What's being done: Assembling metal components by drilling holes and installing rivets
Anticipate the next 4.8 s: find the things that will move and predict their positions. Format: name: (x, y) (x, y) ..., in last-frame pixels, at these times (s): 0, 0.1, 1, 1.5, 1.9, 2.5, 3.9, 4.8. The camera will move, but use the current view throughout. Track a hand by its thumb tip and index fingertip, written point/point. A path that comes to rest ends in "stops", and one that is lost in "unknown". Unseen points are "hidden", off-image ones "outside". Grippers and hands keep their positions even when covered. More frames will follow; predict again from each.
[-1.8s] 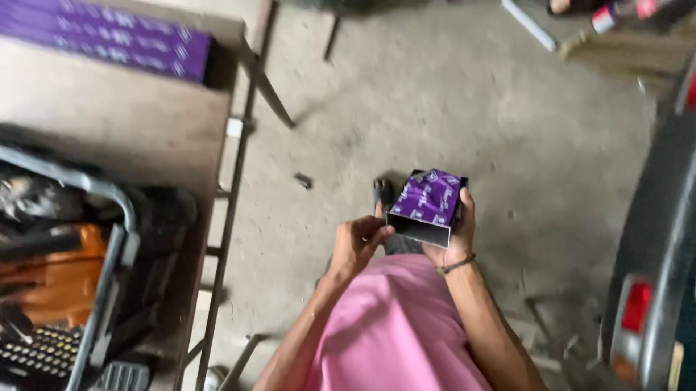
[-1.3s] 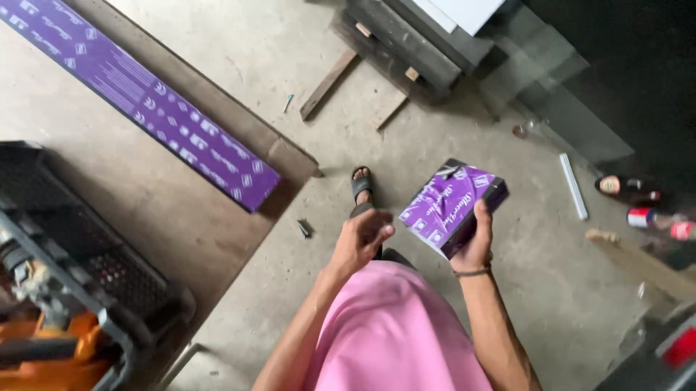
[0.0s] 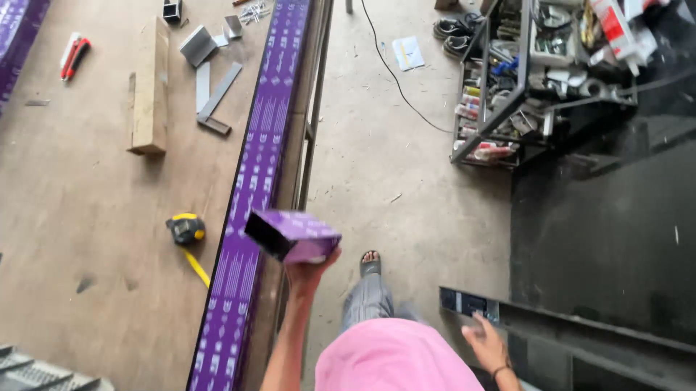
short purple-wrapped aluminium tube: (294, 236) (291, 180) outside (294, 10) (296, 4) outside outside outside
left hand: (286, 241)/(304, 228) (292, 187)/(304, 175) outside outside outside outside outside outside
right hand: (464, 329)/(472, 314) (468, 323)/(475, 315) (459, 28)/(461, 24) outside outside outside outside outside

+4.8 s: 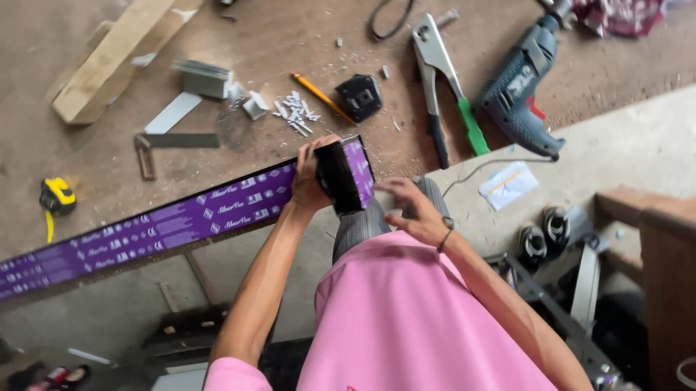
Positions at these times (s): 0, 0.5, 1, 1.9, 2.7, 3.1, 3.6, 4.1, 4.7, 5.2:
short purple-wrapped aluminium tube: (346, 174) (354, 168) (395, 42) (380, 54) (380, 54) (380, 54) (380, 54) (380, 54) (391, 41) outside
long purple-wrapped aluminium tube: (152, 231) (152, 231) (130, 243) (93, 311) (107, 292) (171, 344) (138, 262) (186, 221) (167, 227) (191, 207)
left hand: (345, 177)/(341, 146) (360, 200)/(337, 133) (157, 251)/(131, 257) (35, 342)/(74, 315) (115, 338)/(98, 318) (160, 361)/(155, 326) (74, 265)/(79, 255) (156, 259)/(125, 214) (289, 208)/(270, 170) (289, 142)/(265, 117)
right hand: (385, 220)/(374, 184) (348, 215)/(334, 135) (376, 99)/(402, 11) (348, 269)/(331, 218) (320, 352)/(315, 303) unknown

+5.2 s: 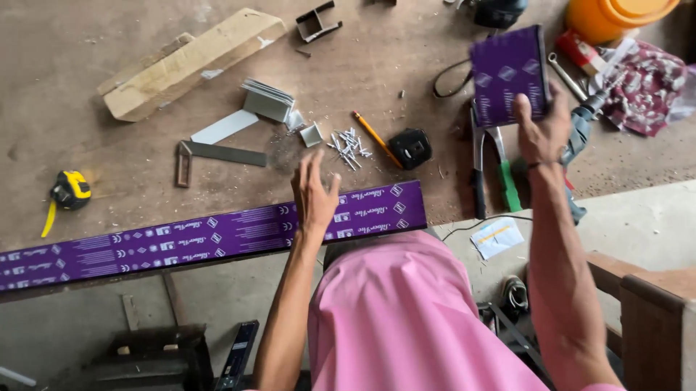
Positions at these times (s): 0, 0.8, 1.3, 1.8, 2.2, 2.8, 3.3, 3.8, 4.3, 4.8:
short purple-wrapped aluminium tube: (509, 76) (516, 101) stops
dark teal corded drill: (579, 130) (555, 161) (553, 152) (553, 152) (548, 151) (495, 273) (439, 240) (436, 230) (430, 226) (413, 204)
silver aluminium angle bracket: hidden (269, 100) (385, 187) (406, 201) (408, 206) (406, 203) stops
left hand: (340, 175)/(323, 150) (293, 106)/(239, 85) (380, 209)/(384, 158) (408, 239)/(396, 170) (414, 237)/(396, 175) (411, 233)/(396, 178) (411, 229)/(397, 178) stops
right hand: (515, 99)/(542, 78) (522, 195)/(577, 162) (434, 199)/(441, 177) (469, 184)/(486, 167) (516, 175)/(572, 137) (487, 309)/(528, 264) (443, 280)/(461, 231) (441, 270)/(453, 222) (437, 267)/(447, 214) (422, 240)/(424, 186)

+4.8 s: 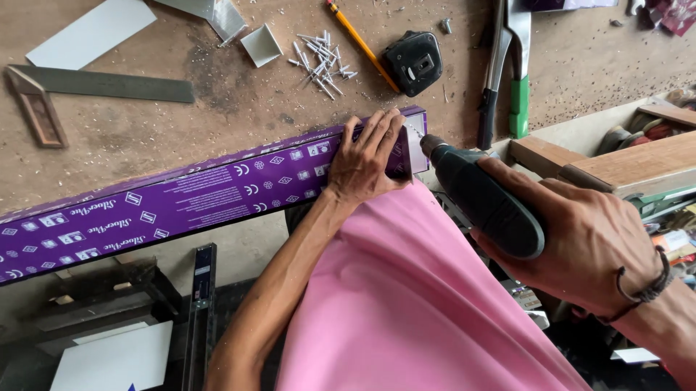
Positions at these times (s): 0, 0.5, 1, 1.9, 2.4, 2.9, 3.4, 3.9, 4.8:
dark teal corded drill: (484, 198) (473, 188) (473, 188) (472, 192) (471, 188) (481, 187) (482, 190) (457, 178) (465, 186)
right hand: (484, 237)/(485, 158) (490, 233)/(473, 149) (491, 246)/(461, 159) (504, 244)/(457, 163) (508, 228)/(457, 163) (525, 224)/(462, 163) (525, 211)/(454, 173) (484, 212)/(451, 145) (474, 213)/(460, 147)

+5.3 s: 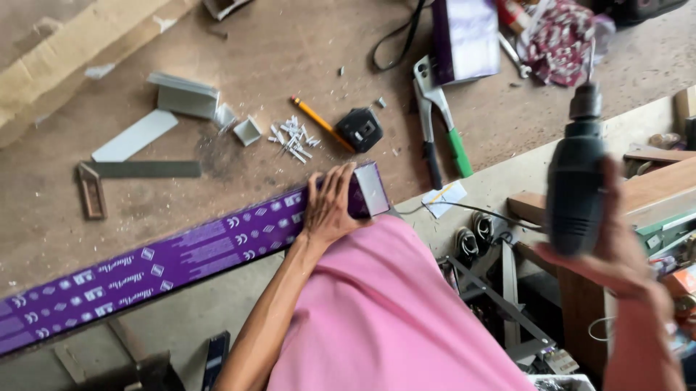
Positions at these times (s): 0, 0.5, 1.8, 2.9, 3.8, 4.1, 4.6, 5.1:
dark teal corded drill: (576, 185) (553, 102) (550, 109) stops
rivet gun with green and black handles: (438, 117) (438, 117) (448, 174) (444, 179) (397, 189) (397, 188) (400, 192) (400, 193)
left hand: (381, 221)/(353, 163) (292, 158)/(290, 145) (419, 113)/(407, 93) (391, 212)/(349, 129) (371, 214)/(355, 165) (371, 213)/(355, 166) (370, 207)/(354, 165) (371, 205)/(354, 165)
right hand: (602, 164)/(555, 178) (508, 124)/(566, 86) (465, 178)/(422, 178) (423, 198)/(449, 212) (401, 210)/(419, 213) (397, 211)/(417, 212) (400, 213)/(418, 207) (408, 213)/(417, 205)

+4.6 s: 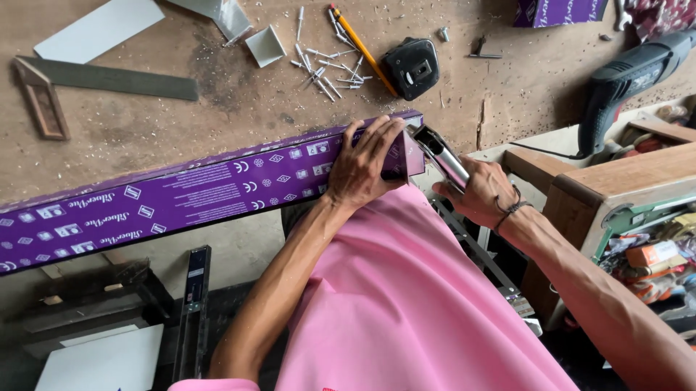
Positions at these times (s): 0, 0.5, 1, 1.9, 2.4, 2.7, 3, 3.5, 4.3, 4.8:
rivet gun with green and black handles: (443, 161) (439, 161) (437, 159) (438, 160) (433, 163) (438, 158) (432, 163) (429, 158) (435, 159) (523, 181)
left hand: (402, 172)/(400, 123) (404, 170)/(399, 123) (403, 170)/(398, 124) (401, 173)/(396, 127) (401, 173)/(396, 125) (401, 175)/(399, 125) (399, 173)/(395, 129) (404, 179)/(400, 126) (400, 182)/(404, 127) (415, 188)/(399, 126)
right hand: (438, 186)/(459, 181) (444, 184)/(456, 177) (443, 183)/(453, 177) (432, 183)/(453, 173) (448, 190)/(464, 177) (447, 200)/(454, 178) (431, 181)/(449, 181) (444, 196)/(458, 185) (436, 193)/(454, 180) (520, 200)/(523, 205)

